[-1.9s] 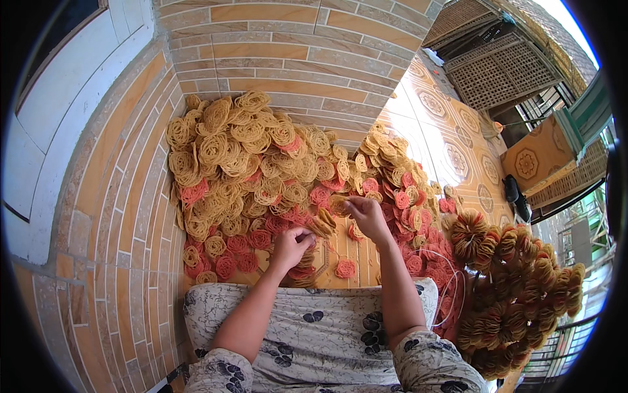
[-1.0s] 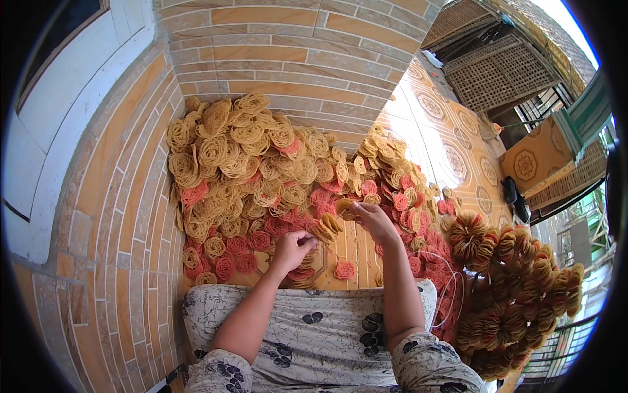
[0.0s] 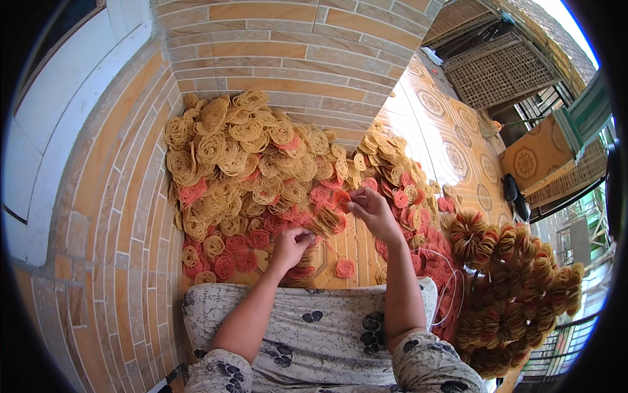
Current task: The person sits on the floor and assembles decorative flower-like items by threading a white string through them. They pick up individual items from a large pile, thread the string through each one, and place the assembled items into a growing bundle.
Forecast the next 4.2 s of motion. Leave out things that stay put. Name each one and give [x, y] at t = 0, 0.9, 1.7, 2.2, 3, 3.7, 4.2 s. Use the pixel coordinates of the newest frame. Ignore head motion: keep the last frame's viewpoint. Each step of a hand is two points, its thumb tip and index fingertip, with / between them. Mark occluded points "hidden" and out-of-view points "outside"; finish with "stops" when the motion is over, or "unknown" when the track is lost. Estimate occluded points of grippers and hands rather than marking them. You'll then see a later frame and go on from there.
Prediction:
string of yellow and red rosettes: [312, 246] [313, 243] [324, 271] [330, 262] [333, 251] [326, 274] [316, 270]
red rosette: [341, 200] [335, 216] hidden hidden hidden hidden hidden
left hand: [314, 236]/[313, 236] [313, 236]/[312, 235] [302, 331]/[296, 331] [279, 290]/[275, 277] [219, 239]/[228, 244] [345, 263]/[335, 232] [323, 255]/[322, 250]
right hand: [351, 201]/[352, 198] [356, 196]/[355, 201] [383, 211]/[387, 208] [386, 217]/[389, 216] [427, 209]/[435, 210] [370, 245]/[376, 251] [381, 210]/[387, 201]

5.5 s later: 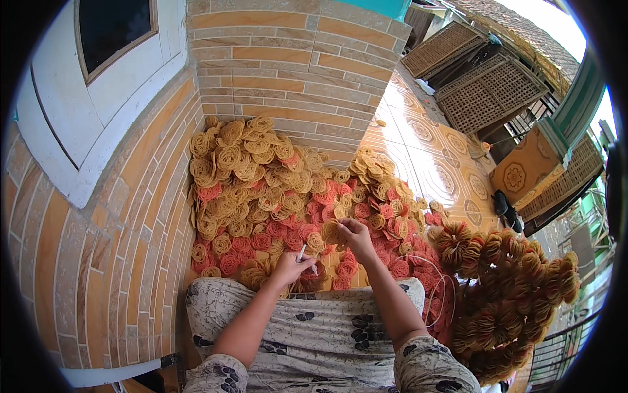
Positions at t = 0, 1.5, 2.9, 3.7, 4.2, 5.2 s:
yellow rosette: [332, 232] [315, 241] hidden hidden hidden hidden
yellow rosette: hidden hidden hidden [329, 216] [315, 235] hidden
left hand: [314, 262]/[312, 265] [314, 256]/[316, 257] [306, 250]/[308, 250] [309, 249]/[310, 251] [309, 246]/[308, 247] [309, 245]/[309, 245]
right hand: [340, 224]/[337, 222] [339, 220]/[336, 215] [325, 225]/[327, 222] [331, 223]/[333, 226] [340, 216]/[343, 208] [342, 200]/[330, 213]

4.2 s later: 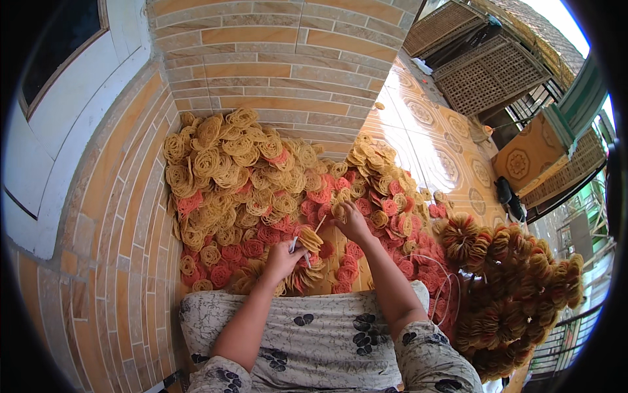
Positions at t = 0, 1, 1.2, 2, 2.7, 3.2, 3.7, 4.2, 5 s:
red rosette: hidden hidden hidden hidden hidden hidden [341, 213] [323, 213] hidden
right hand: [338, 213]/[341, 203] [340, 200]/[327, 212] [335, 206]/[344, 195] [332, 216]/[330, 215] [330, 215]/[331, 218] [340, 217]/[340, 214] [344, 209]/[345, 205] [334, 209]/[330, 213] [328, 218]/[326, 215]

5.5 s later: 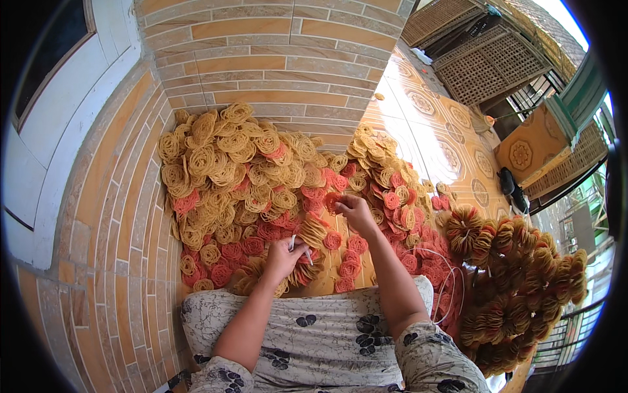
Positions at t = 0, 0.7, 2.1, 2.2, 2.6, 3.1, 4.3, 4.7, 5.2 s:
string of yellow and red rosettes: [302, 271] [301, 272] [299, 256] [302, 254] [308, 248] [301, 272] [308, 258] [305, 255] [305, 254]
left hand: [307, 245]/[306, 246] [310, 247]/[309, 248] [182, 251]/[192, 248] [184, 252]/[195, 246] [197, 255]/[208, 243] [218, 239]/[233, 249] [212, 241]/[227, 250] [211, 243]/[225, 251] [207, 245]/[221, 249]
right hand: [336, 205]/[336, 203] [335, 204]/[333, 201] [382, 220]/[382, 218] [378, 223]/[376, 221] [420, 198]/[417, 202] [380, 201]/[377, 200] [391, 216]/[392, 218] [384, 217]/[382, 219] [402, 224]/[406, 222]

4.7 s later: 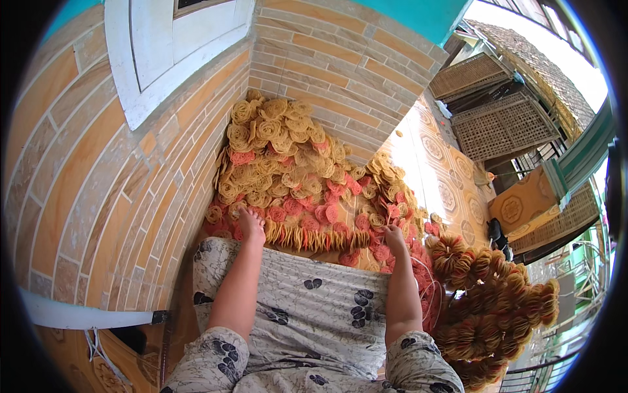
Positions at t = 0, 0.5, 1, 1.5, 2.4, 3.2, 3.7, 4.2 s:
string of yellow and red rosettes: [314, 239] [314, 238] [314, 236] [307, 232] [308, 230] [326, 247] [331, 245] [323, 237]
left hand: [238, 205]/[249, 214] [232, 207]/[245, 213] [232, 205]/[244, 214] [230, 202]/[245, 209] [264, 202]/[266, 203] [327, 224]/[324, 221] [333, 219]/[325, 215] [311, 241]/[304, 248]
right hand: [383, 226]/[381, 229] [397, 236]/[400, 236] [373, 230]/[371, 232] [369, 232]/[366, 233] [361, 215]/[359, 215] [335, 226]/[333, 228] [331, 221]/[332, 230] [338, 223]/[341, 229]

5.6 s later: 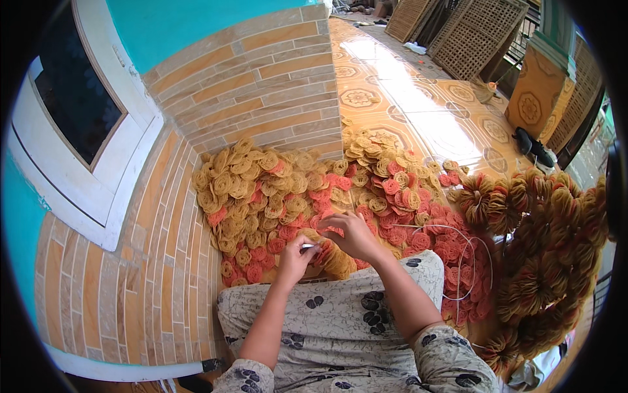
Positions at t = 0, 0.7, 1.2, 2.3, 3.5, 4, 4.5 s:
string of yellow and red rosettes: [327, 257] [319, 263] [315, 262] [324, 251] [385, 189] [571, 288] [540, 331]
left hand: [318, 247]/[315, 246] [302, 248]/[300, 249] [302, 248]/[297, 249] [310, 269]/[303, 273] [292, 247]/[303, 246] [317, 276]/[318, 281] [316, 258]/[311, 259]
right hand: [325, 237]/[322, 230] [320, 254]/[316, 249] [310, 248]/[307, 243] [338, 221]/[342, 224] [391, 206]/[400, 179] [582, 287]/[598, 261] [524, 346]/[536, 340]

